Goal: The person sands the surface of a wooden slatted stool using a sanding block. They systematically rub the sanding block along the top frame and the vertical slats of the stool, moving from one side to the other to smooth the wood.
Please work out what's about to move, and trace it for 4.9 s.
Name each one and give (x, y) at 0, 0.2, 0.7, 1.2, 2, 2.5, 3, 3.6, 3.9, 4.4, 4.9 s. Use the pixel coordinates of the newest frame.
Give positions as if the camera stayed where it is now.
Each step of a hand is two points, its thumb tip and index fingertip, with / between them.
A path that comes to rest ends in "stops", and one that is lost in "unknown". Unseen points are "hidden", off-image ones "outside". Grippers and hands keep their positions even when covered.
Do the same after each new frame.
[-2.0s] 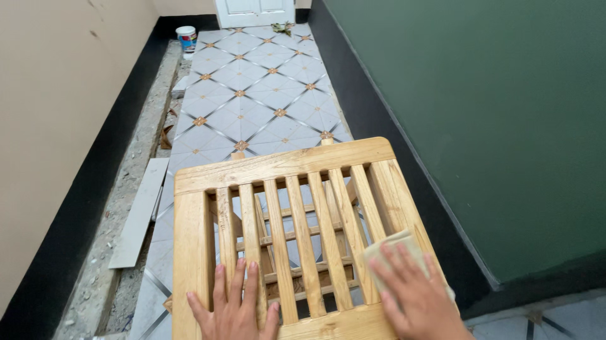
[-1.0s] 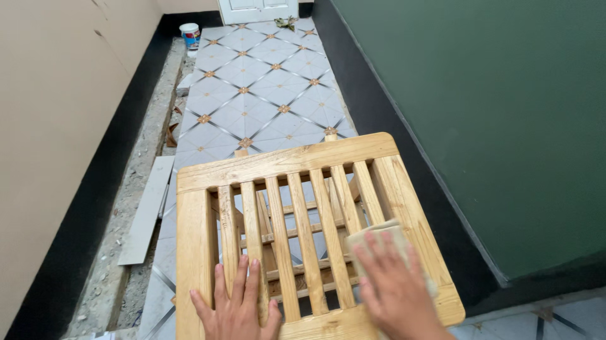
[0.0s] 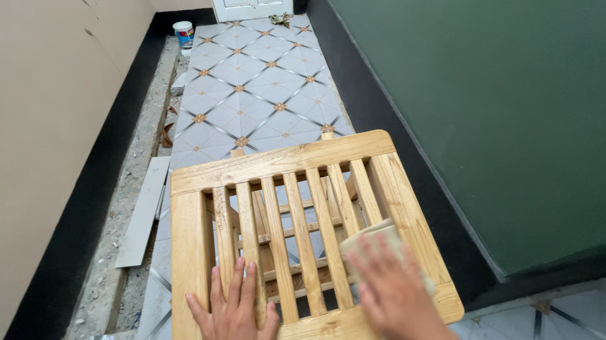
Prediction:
folded beige sanding pad: (383, 262) (381, 295) (393, 285) (407, 271) (385, 267) (386, 261) (385, 259) (397, 235) (380, 256) (400, 231) (392, 221)
right hand: (365, 291)/(354, 253) (360, 320)/(347, 286) (375, 308)/(360, 275) (388, 297)/(373, 260) (368, 286)/(354, 249) (367, 279)/(353, 241) (367, 279)/(353, 242) (372, 254)/(361, 220) (360, 271)/(345, 234) (375, 248)/(364, 213) (367, 237)/(355, 202)

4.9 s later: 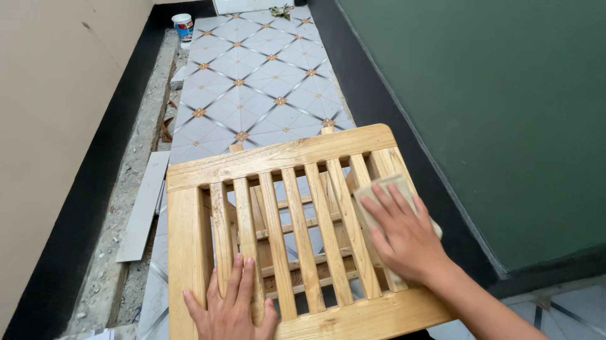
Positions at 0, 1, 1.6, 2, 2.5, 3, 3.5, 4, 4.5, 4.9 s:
folded beige sanding pad: (395, 215) (390, 193) (370, 165) (376, 207) (373, 145) (397, 176) (442, 266) (450, 262) (419, 225) (442, 272)
left hand: (265, 305)/(247, 257) (265, 305)/(247, 257) (269, 301)/(249, 255) (265, 304)/(248, 256) (266, 302)/(248, 255) (263, 305)/(247, 261) (262, 299)/(244, 262) (270, 288)/(249, 259) (259, 302)/(240, 264) (263, 306)/(247, 259)
right hand: (370, 232)/(358, 196) (370, 203)/(361, 170) (346, 171)/(342, 140) (353, 219)/(343, 183) (349, 143)/(349, 118) (376, 182)/(371, 152) (418, 291)/(408, 250) (421, 284)/(414, 242) (392, 245)/(387, 207) (418, 298)/(411, 255)

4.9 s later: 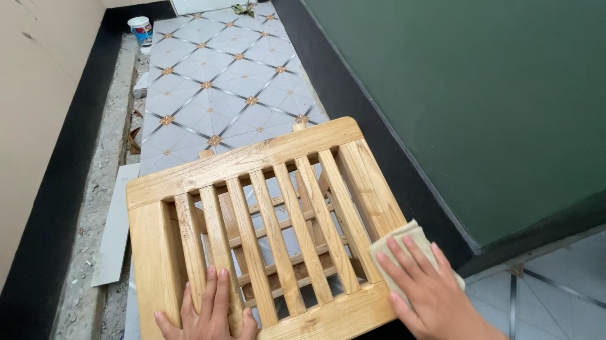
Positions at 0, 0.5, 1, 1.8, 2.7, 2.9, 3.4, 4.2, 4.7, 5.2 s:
folded beige sanding pad: (414, 264) (366, 169) (409, 263) (398, 254) (377, 251) (303, 277) (282, 275) (243, 315) (204, 313) (189, 314)
left hand: (243, 316)/(222, 270) (243, 310)/(218, 265) (242, 312)/(218, 265) (243, 313)/(219, 267) (242, 304)/(213, 274) (234, 304)/(215, 274) (235, 312)/(212, 278) (257, 323)/(230, 288) (251, 307)/(210, 274) (238, 311)/(194, 283)
right hand: (394, 292)/(384, 251) (346, 177)/(343, 146) (400, 273)/(392, 234) (373, 280)/(365, 240) (343, 258)/(345, 221) (284, 303)/(274, 265) (261, 308)/(248, 271) (306, 287)/(298, 253) (335, 268)/(331, 237) (334, 268)/(330, 238)

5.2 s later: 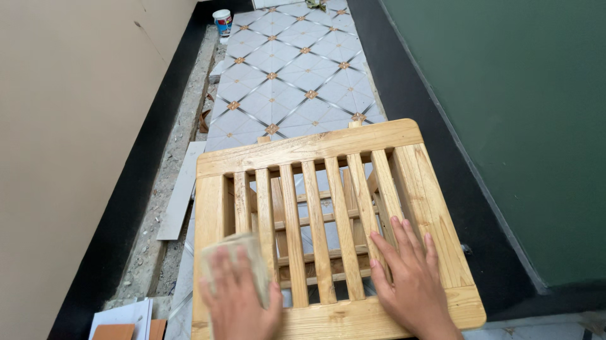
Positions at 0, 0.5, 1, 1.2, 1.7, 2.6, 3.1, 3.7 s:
folded beige sanding pad: (237, 278) (298, 298) (210, 287) (268, 301) (306, 288) (295, 290) (247, 286) (266, 276)
left hand: (279, 285)/(244, 251) (310, 312)/(295, 266) (256, 292)/(227, 261) (287, 307)/(264, 270) (330, 304)/(312, 261) (313, 297)/(289, 255) (275, 286)/(249, 251) (278, 274)/(244, 240)

